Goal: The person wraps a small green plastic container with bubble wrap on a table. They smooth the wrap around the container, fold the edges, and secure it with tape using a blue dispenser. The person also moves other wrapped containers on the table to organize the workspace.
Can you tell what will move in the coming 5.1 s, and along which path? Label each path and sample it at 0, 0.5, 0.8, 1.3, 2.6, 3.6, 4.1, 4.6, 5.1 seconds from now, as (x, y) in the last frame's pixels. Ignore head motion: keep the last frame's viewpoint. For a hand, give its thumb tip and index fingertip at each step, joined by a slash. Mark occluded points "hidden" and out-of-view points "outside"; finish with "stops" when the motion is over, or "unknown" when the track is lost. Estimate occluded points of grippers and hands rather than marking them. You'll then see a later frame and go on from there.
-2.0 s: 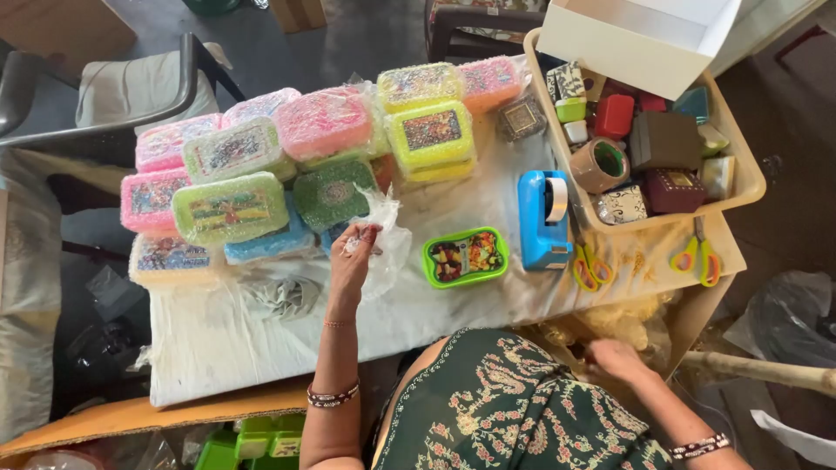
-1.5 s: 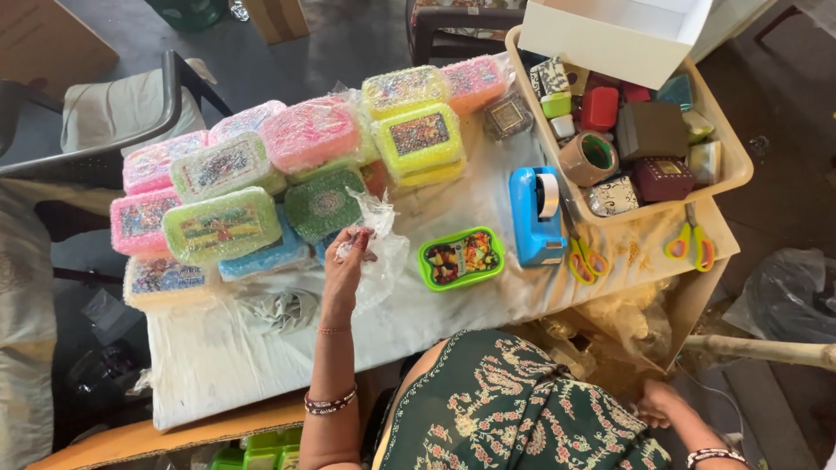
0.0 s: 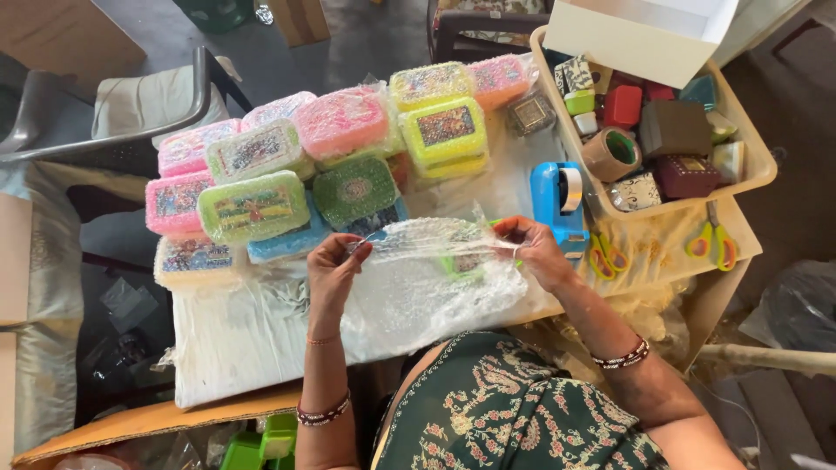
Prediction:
clear bubble wrap sheet: (431, 274) (442, 282) (456, 295) (409, 281) (451, 299) (463, 302) (463, 297) (468, 297) (460, 304)
left hand: (367, 246)/(362, 242) (368, 229)/(350, 216) (467, 255)/(457, 249) (469, 258)/(460, 255) (419, 249)/(426, 251) (456, 267)/(450, 258) (439, 259)/(434, 258) (458, 270)/(454, 253) (449, 257)/(450, 259)
right hand: (503, 251)/(497, 231) (514, 241)/(509, 226) (493, 252)/(489, 236) (469, 250)/(468, 242) (472, 275)/(456, 258) (475, 269)/(483, 258) (476, 276)/(493, 265) (486, 255)/(479, 254) (472, 281)/(476, 273)

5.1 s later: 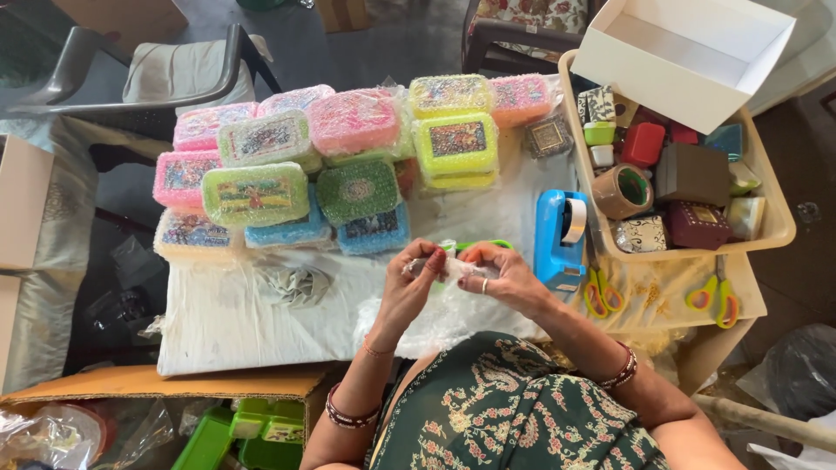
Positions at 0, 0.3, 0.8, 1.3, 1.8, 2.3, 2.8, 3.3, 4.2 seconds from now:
clear bubble wrap sheet: (447, 303) (459, 300) (469, 287) (478, 283) (461, 286) (450, 285) (447, 301) (442, 297) (429, 301)
left hand: (442, 255)/(443, 257) (429, 249)/(449, 264) (468, 275)/(459, 273) (461, 284)/(453, 280) (408, 243)/(403, 236) (378, 233)/(368, 225) (463, 259)/(457, 255) (440, 251)/(445, 254) (444, 234)/(443, 246)
right hand: (462, 282)/(467, 275) (475, 272)/(477, 263) (482, 269)/(475, 250) (488, 245)/(492, 234) (507, 245)/(504, 246) (527, 262)/(525, 244) (479, 276)/(473, 238) (479, 285)/(479, 276) (465, 288)/(475, 284)

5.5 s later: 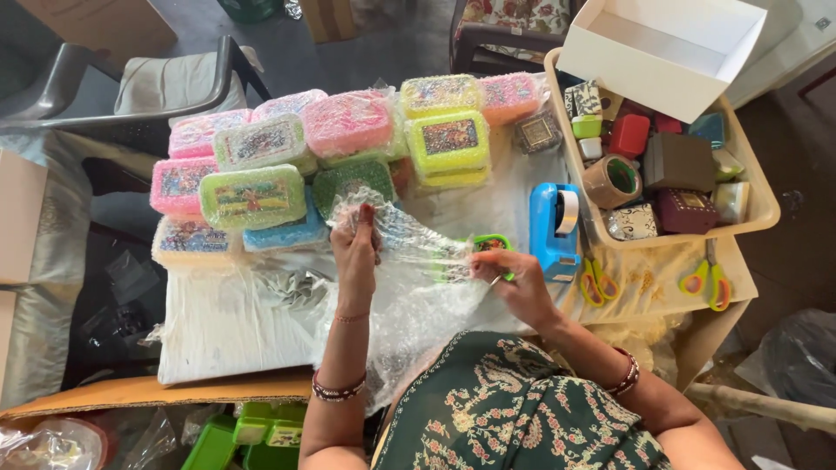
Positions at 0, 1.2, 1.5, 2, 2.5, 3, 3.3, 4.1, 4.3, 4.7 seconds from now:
clear bubble wrap sheet: (411, 287) (422, 294) (413, 281) (401, 274) (406, 296) (413, 298) (420, 295) (392, 282) (393, 282) (385, 291)
left hand: (366, 207)/(376, 217) (426, 247)/(431, 238) (379, 236)/(384, 228) (302, 222)/(312, 226) (336, 227)/(360, 225) (438, 254)/(435, 241) (427, 278)/(419, 244) (348, 226)/(332, 216) (378, 228)/(370, 210) (464, 255)/(452, 217)
right hand: (476, 270)/(471, 260) (467, 290)/(461, 279) (482, 288)/(491, 283) (509, 236)/(505, 232) (483, 250)/(482, 245) (470, 280)/(470, 267) (486, 259)/(486, 258) (495, 262)/(494, 256) (494, 258)/(493, 238) (467, 264)/(463, 252)

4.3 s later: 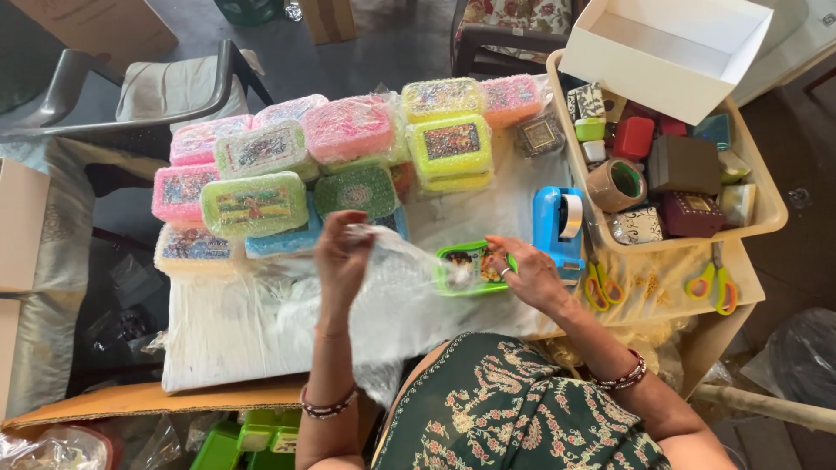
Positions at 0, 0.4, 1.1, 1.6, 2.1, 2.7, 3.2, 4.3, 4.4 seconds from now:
clear bubble wrap sheet: (389, 290) (381, 299) (441, 294) (435, 301) (460, 295) (466, 273) (470, 275) (455, 284) (454, 284)
left hand: (373, 236)/(365, 218) (460, 262)/(447, 224) (441, 254)/(448, 266) (466, 268)/(467, 264) (474, 275)/(472, 284) (401, 266)/(392, 265) (429, 253)/(431, 245) (433, 241)/(431, 245) (432, 240)/(428, 243)
right hand: (490, 263)/(489, 244) (463, 270)/(459, 258) (485, 252)/(476, 270) (479, 261)/(473, 253) (495, 238)/(486, 243) (527, 223)/(522, 222) (495, 247)/(509, 215) (470, 271)/(472, 268) (470, 272)/(474, 268)

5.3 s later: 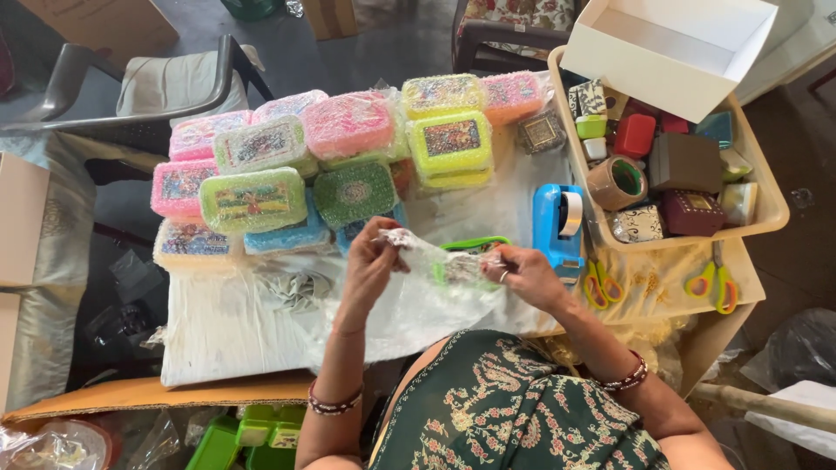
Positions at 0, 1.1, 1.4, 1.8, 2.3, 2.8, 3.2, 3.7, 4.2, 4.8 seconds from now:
clear bubble wrap sheet: (438, 281) (311, 249) (402, 273) (422, 274) (412, 279) (410, 274) (414, 280) (407, 279) (415, 285) (408, 290)
light green wrapped container with cartoon picture: (252, 200) (252, 200) (252, 200) (252, 200) (252, 200) (252, 200) (252, 200) (252, 200) (245, 196) (191, 304)
left hand: (399, 239)/(405, 233) (378, 245)/(381, 233) (461, 285)/(462, 281) (466, 307)/(467, 268) (470, 306)/(464, 274) (469, 303)/(461, 269) (416, 261)/(413, 256) (273, 228)/(254, 238) (241, 207)/(210, 220) (167, 314)/(165, 326)
right hand: (485, 266)/(487, 264) (464, 261)/(462, 237) (450, 282)/(439, 255) (491, 244)/(492, 237) (473, 270)/(465, 255) (476, 271)/(462, 251) (478, 273)/(465, 255) (460, 263)/(469, 259) stops

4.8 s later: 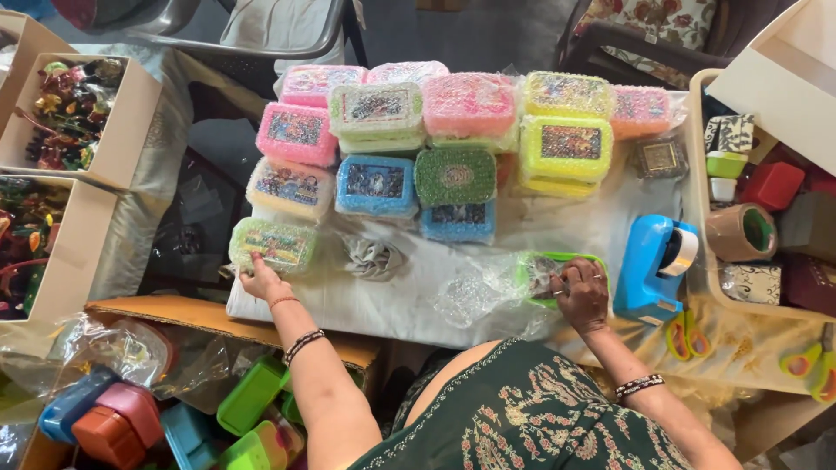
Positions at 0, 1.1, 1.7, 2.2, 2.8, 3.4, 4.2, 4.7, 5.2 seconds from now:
dark green wrapped container: (455, 176) (471, 169) (248, 285) (274, 285) stops
blue wrapped container: (458, 217) (458, 217) (458, 217) (458, 217) (458, 217) (474, 215) (232, 270) stops
blue wrapped container: (375, 184) (375, 184) (375, 184) (375, 184) (386, 186) (386, 183) (386, 183) (386, 183) (403, 187)
left hand: (252, 250)/(246, 260) (461, 201)/(453, 141) (265, 271)/(242, 315) (347, 228)/(314, 218) (461, 222)/(445, 192) (470, 238)/(479, 190) (237, 252)/(187, 289) (348, 198)/(304, 184) (394, 189)/(359, 174)

